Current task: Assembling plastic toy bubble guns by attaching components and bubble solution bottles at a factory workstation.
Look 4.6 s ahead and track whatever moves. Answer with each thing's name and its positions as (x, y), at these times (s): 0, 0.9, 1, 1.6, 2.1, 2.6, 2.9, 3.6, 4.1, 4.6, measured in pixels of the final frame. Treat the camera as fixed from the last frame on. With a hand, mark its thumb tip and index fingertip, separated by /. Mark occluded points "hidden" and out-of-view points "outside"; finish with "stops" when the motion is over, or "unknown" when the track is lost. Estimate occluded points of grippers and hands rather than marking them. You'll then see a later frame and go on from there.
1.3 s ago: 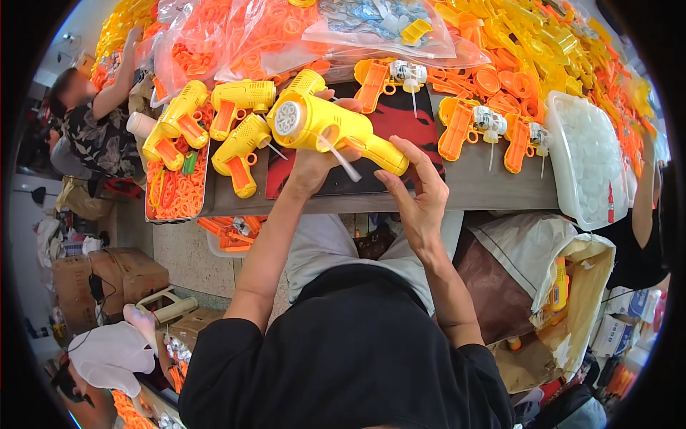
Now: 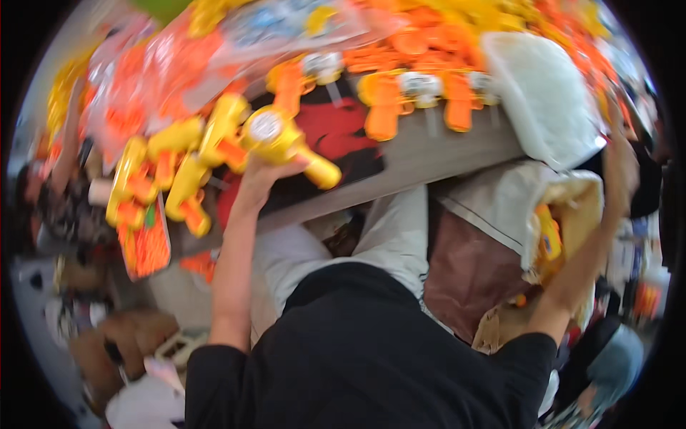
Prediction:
assembled yellow bubble gun: (285, 143) (293, 142) (293, 142) (281, 136) (287, 151) (278, 150) (283, 139) (263, 156) (252, 160) (286, 160)
small red hand tool: (613, 107) (335, 183) (333, 181) (515, 176) (611, 170) (601, 157) (595, 149) (577, 127) stops
left hand: (305, 166)/(297, 133) (315, 164)/(305, 128) (315, 163)/(305, 128) (311, 157)/(297, 123) (308, 169)/(290, 138) (300, 163)/(282, 136) (320, 160)/(296, 120) (295, 180)/(282, 136) (282, 182)/(273, 142) (300, 182)/(266, 123)
right hand: (614, 142)/(614, 136) (383, 178)/(357, 163) (381, 176)/(355, 163) (524, 178)/(530, 149) (606, 174)/(611, 169) (572, 109)/(574, 105) (582, 121)/(585, 108) (322, 189)/(324, 157) (312, 203)/(311, 160) (296, 156)/(305, 99)

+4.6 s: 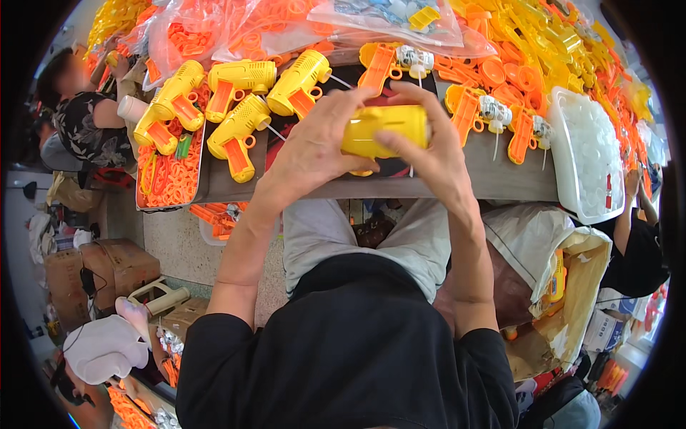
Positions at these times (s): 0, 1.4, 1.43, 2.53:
assembled yellow bubble gun: (381, 132) (179, 61) (184, 59) (195, 55)
half-assembled orange and yellow gun with white motor: (391, 61) (391, 61) (391, 61) (389, 122)
left hand: (376, 159)/(365, 90) (173, 62)/(147, 54) (180, 59)/(154, 51) (366, 171)/(378, 140)
right hand: (389, 132)/(409, 83) (403, 134)/(402, 121) (405, 134)/(404, 122) outside

